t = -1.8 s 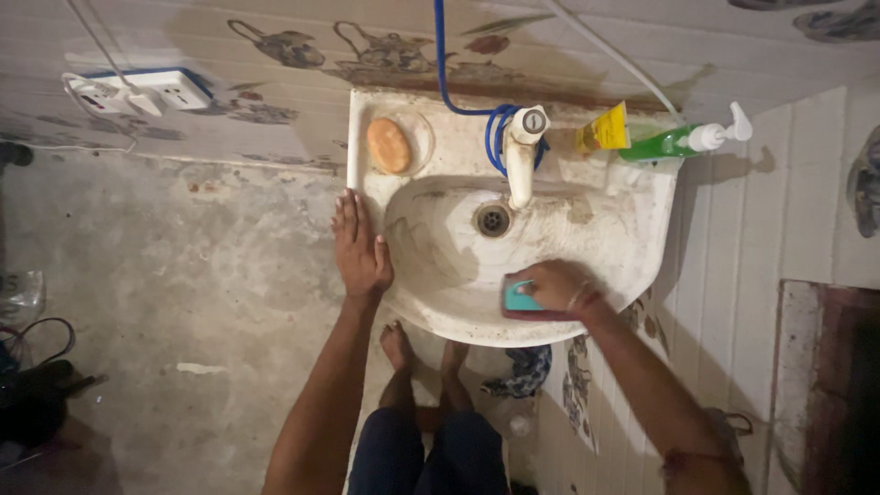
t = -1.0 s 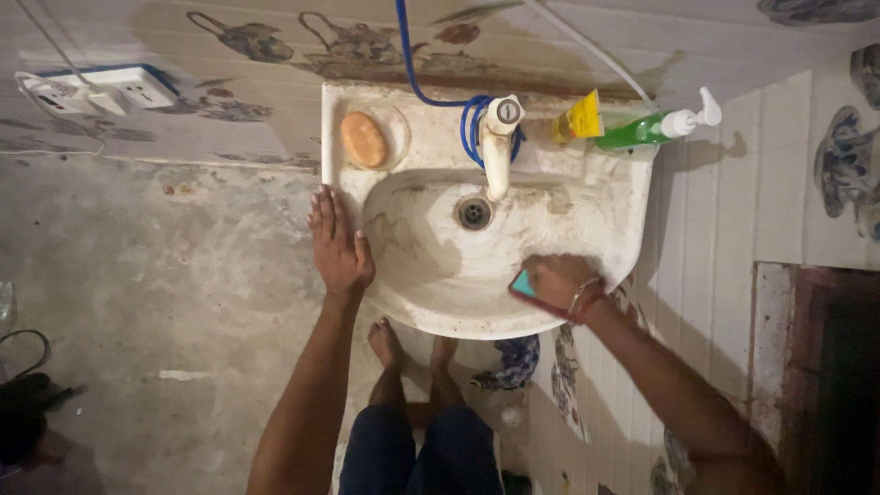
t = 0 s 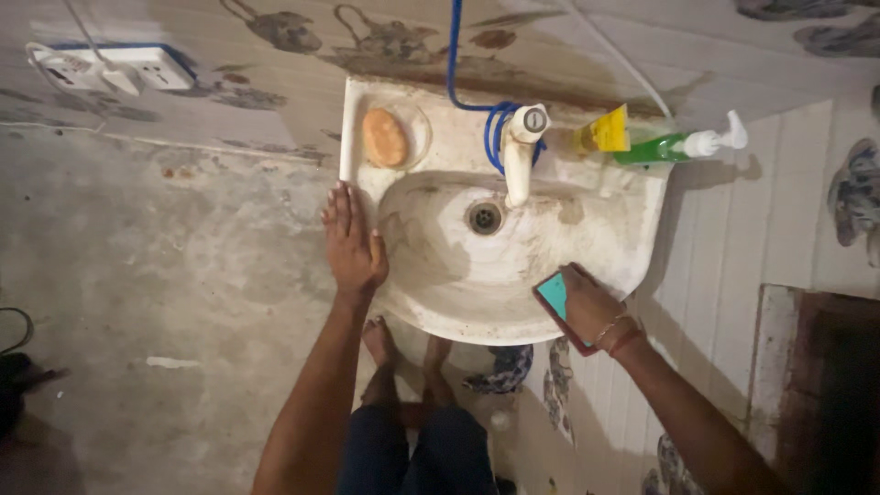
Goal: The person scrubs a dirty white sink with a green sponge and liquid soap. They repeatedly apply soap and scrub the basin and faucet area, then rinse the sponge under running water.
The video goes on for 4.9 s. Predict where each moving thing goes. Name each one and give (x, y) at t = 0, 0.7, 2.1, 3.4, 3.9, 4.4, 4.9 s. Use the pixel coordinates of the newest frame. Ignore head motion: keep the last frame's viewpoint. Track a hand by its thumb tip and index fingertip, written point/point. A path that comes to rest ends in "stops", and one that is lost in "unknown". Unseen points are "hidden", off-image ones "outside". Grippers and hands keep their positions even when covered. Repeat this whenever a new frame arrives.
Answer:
teal scrub pad with handle: (573, 308) (504, 230) (470, 240) (414, 268) (404, 224) (509, 202) (477, 194)
left hand: (375, 230)/(350, 189) (377, 230)/(349, 192) (399, 253)/(396, 206) (355, 226)/(338, 193) stops
right hand: (562, 302)/(558, 282) (501, 220)/(516, 194) (466, 243)/(454, 229) (415, 247)/(412, 229) (417, 213)/(417, 204) (513, 204)/(511, 201) (484, 194)/(493, 192)

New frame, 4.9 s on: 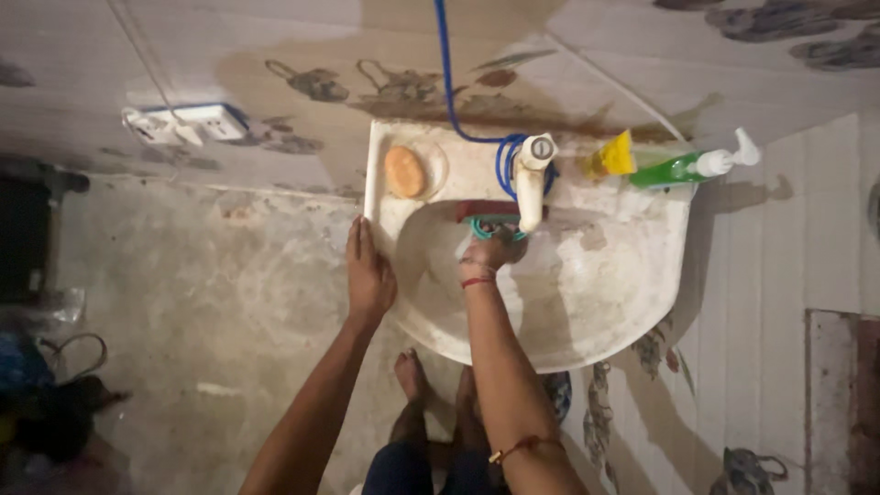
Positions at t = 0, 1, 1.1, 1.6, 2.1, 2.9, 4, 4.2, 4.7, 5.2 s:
teal scrub pad with handle: (498, 223) (411, 277) (413, 298) (542, 342) (692, 270) (688, 285) (464, 326) (420, 298) (397, 282) (395, 269)
left hand: (376, 257)/(361, 219) (389, 254)/(365, 220) (386, 259)/(366, 219) (374, 257)/(367, 215) (382, 255)/(373, 211) (375, 256)/(372, 220) (384, 253)/(377, 221) (378, 258)/(367, 224) (359, 227)/(364, 206) (374, 208)/(365, 212)
right hand: (505, 223)/(513, 221) (419, 264)/(431, 244) (422, 285)/(425, 260) (509, 334)/(528, 319) (682, 274)/(675, 243) (673, 285)/(662, 260) (461, 306)/(457, 291) (427, 286)/(426, 262) (398, 277)/(405, 249) (398, 264)/(404, 237)

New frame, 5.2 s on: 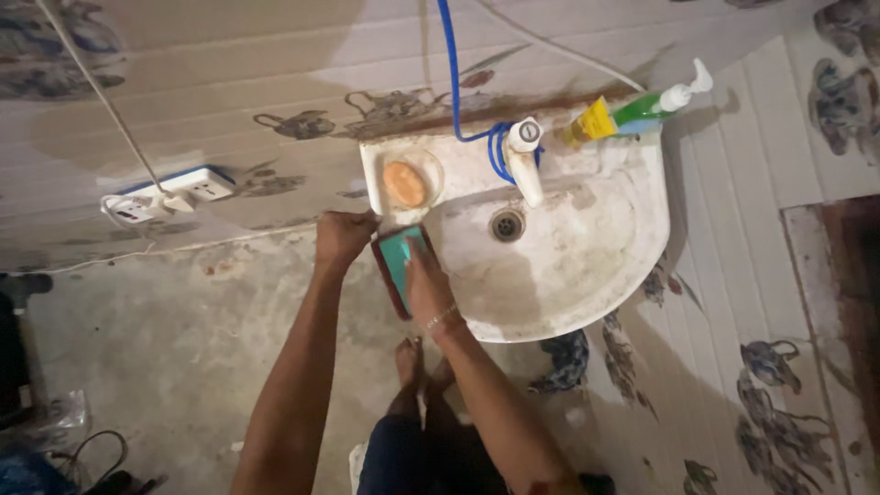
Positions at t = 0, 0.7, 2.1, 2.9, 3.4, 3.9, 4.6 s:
teal scrub pad with handle: (408, 269) (464, 326) (639, 205) (611, 194) (644, 277) (632, 290) (536, 262)
left hand: (376, 217)/(368, 224) (388, 230)/(378, 219) (378, 231)/(369, 210) (375, 230)/(369, 216) (381, 230)/(368, 213) (377, 227)/(361, 207) (527, 256)/(519, 241)
right hand: (411, 264)/(411, 238) (462, 328)/(457, 298) (642, 191)/(652, 166) (620, 179)/(629, 153) (642, 270)/(656, 245) (633, 283)/(638, 263) (554, 281)/(562, 251)

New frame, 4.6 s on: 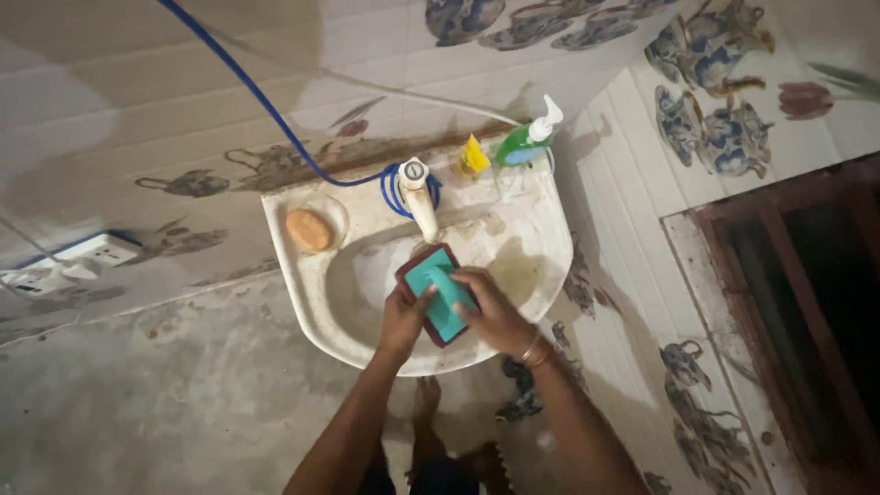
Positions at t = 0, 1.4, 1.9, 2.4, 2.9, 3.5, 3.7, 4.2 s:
teal scrub pad with handle: (443, 293) (427, 312) (433, 314) (434, 313) (467, 296) (516, 198) (511, 183) (510, 188)
green liquid soap pump bottle: (523, 144) (714, 262) (727, 268) (732, 262) (725, 259) stops
left hand: (434, 289)/(429, 276) (417, 304)/(418, 296) (423, 308)/(423, 300) (424, 308)/(424, 298) (463, 291)/(460, 275) (323, 322)/(291, 302) (317, 313)/(283, 299) (316, 305)/(279, 290)
right hand: (459, 309)/(460, 279) (681, 264)/(744, 246) (707, 284)/(750, 250) (732, 284)/(782, 273) (458, 327)/(490, 283) (516, 197)/(538, 166) (513, 176)/(523, 143) (515, 169)/(519, 157)

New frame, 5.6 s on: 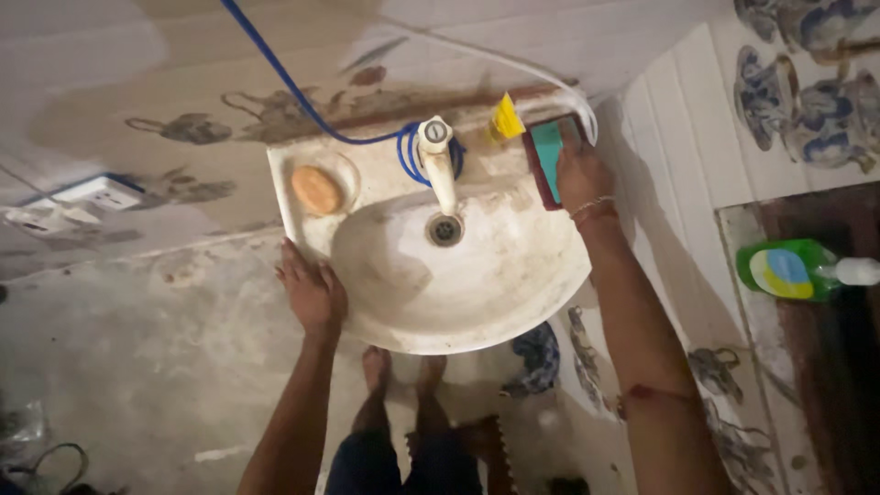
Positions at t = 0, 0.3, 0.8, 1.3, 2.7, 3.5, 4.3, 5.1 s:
teal scrub pad with handle: (558, 161) (579, 214) (580, 256) (589, 201) (363, 311) (348, 268) (367, 274) (272, 251)
left hand: (327, 267)/(288, 243) (330, 270)/(287, 243) (327, 272)/(285, 244) (327, 271)/(286, 243) (320, 230)/(315, 225) (304, 229)/(310, 223) (344, 258)/(327, 240) (240, 257)/(230, 252)
right hand: (565, 154)/(569, 126) (580, 209)/(580, 183) (582, 256)/(581, 232) (592, 201)/(594, 176) (368, 313)/(364, 283) (349, 271)/(347, 237) (368, 278)/(372, 248) (330, 211)/(354, 146)

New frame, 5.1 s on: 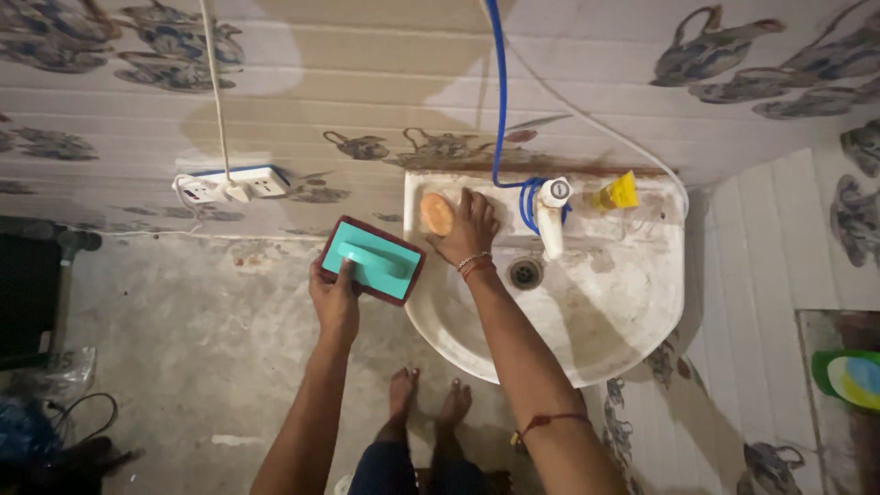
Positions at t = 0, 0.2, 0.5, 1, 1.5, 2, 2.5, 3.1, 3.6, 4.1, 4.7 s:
teal scrub pad with handle: (371, 260) (373, 260) (374, 259) (376, 259) (386, 264) (400, 277) (413, 280) (440, 250) (434, 190) (462, 192) (449, 224)
orange soap bar: (436, 213) (438, 212) (441, 215) (446, 223) (525, 310) (648, 221) (641, 211) stops
left hand: (347, 258)/(337, 251) (348, 259)/(337, 250) (350, 258)/(339, 249) (353, 261)/(342, 252) (363, 263)/(354, 254) (377, 274)/(370, 264) (391, 276)/(382, 267) (414, 256)/(396, 235) (414, 294)/(401, 260) (420, 291)/(405, 259) (417, 307)/(406, 274)
right hand: (427, 238)/(465, 189) (431, 235)/(467, 188) (431, 239)/(467, 190) (431, 247)/(471, 195) (518, 332)/(552, 275) (628, 238)/(692, 212) (632, 251)/(692, 230) (447, 253)/(455, 234) (434, 193)/(441, 173) (454, 186)/(464, 168) (442, 215)/(458, 194)

